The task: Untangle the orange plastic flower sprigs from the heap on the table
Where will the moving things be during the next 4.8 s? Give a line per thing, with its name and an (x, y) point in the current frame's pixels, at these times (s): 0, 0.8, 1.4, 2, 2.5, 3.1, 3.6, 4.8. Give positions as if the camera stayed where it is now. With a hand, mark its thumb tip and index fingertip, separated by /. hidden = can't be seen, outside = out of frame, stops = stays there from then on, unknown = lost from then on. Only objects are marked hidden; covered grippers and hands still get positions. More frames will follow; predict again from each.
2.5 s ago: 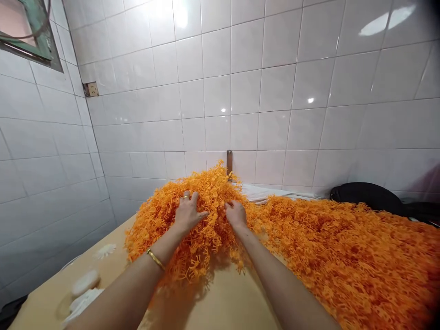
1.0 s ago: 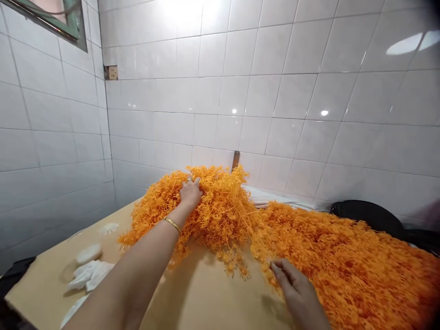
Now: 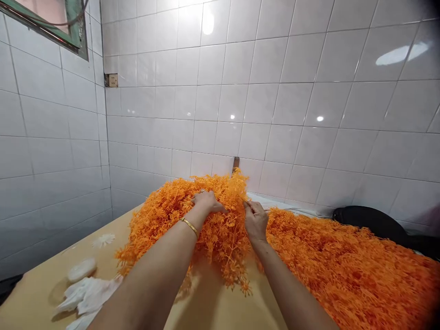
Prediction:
tangled heap of orange plastic flower sprigs: (190, 220) (194, 219) (193, 219) (187, 212) (186, 214) (190, 215) (187, 210) (199, 217)
orange plastic flower sprig: hidden hidden (247, 268) (232, 258) (240, 252) (256, 288) outside outside
left hand: (223, 210)/(210, 194) (213, 193)/(201, 191) (216, 202)/(206, 193) (227, 223)/(239, 209) (222, 215)/(235, 200) (221, 219)/(230, 202) (216, 212)/(221, 201) (196, 280)/(212, 283)
right hand: (247, 202)/(243, 205) (267, 253)/(276, 272) (272, 279)/(277, 300) (240, 235)/(248, 215) (259, 266)/(254, 262) (280, 322)/outside outside outside

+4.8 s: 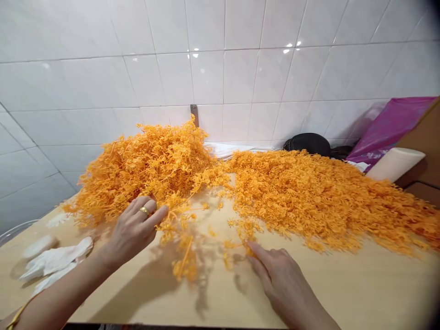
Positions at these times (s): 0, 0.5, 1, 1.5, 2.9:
orange plastic flower sprig: (192, 240) (166, 244) (199, 242) (201, 233) (212, 231)
left hand: (151, 218)/(167, 216) (138, 233)/(160, 222) (168, 219)/(182, 212) (172, 197)/(177, 192) (176, 191)/(191, 177)
right hand: (253, 260)/(245, 246) (209, 213)/(205, 204) (244, 182)/(243, 180) (205, 292)/(196, 273) (230, 244)/(227, 241)

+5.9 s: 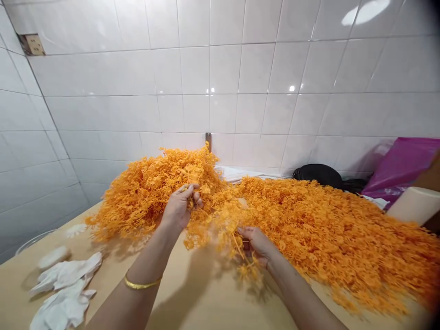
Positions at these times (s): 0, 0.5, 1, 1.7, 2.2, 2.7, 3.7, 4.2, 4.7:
orange plastic flower sprig: (230, 234) (216, 247) (234, 258) (237, 260) (234, 270) (234, 273) (236, 268) (233, 270) (232, 268)
left hand: (195, 187)/(198, 187) (225, 196)/(224, 202) (239, 225)/(237, 234) (235, 220)/(231, 209) (238, 226)/(237, 232) (239, 226)/(236, 234) (237, 224)/(235, 231) (243, 229)/(241, 237) (243, 232)/(239, 241)
right hand: (235, 229)/(236, 234) (234, 242)/(243, 246) (249, 214)/(247, 212) (243, 223)/(240, 227) (242, 223)/(241, 218) (237, 224)/(234, 225) (255, 212)/(256, 213) (247, 215)/(252, 226) (238, 221)/(239, 226)

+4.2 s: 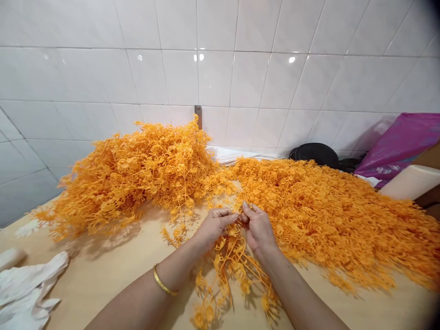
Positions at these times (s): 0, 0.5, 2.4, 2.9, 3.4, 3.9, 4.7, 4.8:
orange plastic flower sprig: (228, 261) (227, 259) (226, 258) (227, 252) (235, 246) (233, 254) (238, 249) (238, 248)
left hand: (239, 216)/(237, 224) (239, 220)/(234, 229) (222, 200)/(229, 212) (222, 201)/(228, 210) (232, 220)/(233, 221) (229, 209)/(230, 206) (238, 197)/(240, 197) (232, 195)/(234, 195)
right hand: (244, 199)/(249, 212) (234, 208)/(235, 212) (294, 189)/(301, 180) (232, 202)/(233, 210) (235, 209)/(231, 194) (230, 216)/(227, 221) (241, 202)/(237, 208) (242, 201)/(238, 208)

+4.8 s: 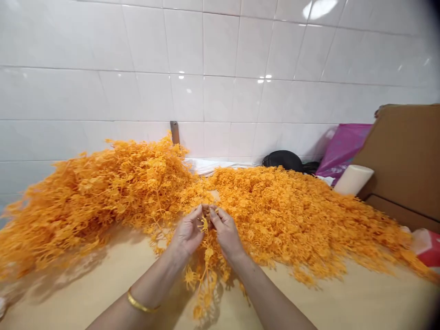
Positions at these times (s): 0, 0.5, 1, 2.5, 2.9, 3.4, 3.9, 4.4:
orange plastic flower sprig: (208, 258) (208, 254) (204, 255) (197, 266) (199, 263) (196, 256) (201, 250) (196, 255)
left hand: (204, 206)/(206, 205) (198, 203)/(198, 203) (198, 203)/(196, 208) (205, 215)/(206, 220) (190, 249)/(185, 278) (189, 229)/(188, 224) (195, 221)/(192, 217) (194, 225)/(190, 222)
right hand: (212, 210)/(209, 218) (226, 204)/(226, 200) (209, 214)/(209, 218) (193, 233)/(192, 232) (206, 221)/(207, 225) (205, 229)/(207, 214) (210, 220)/(211, 209) (211, 220)/(204, 208)

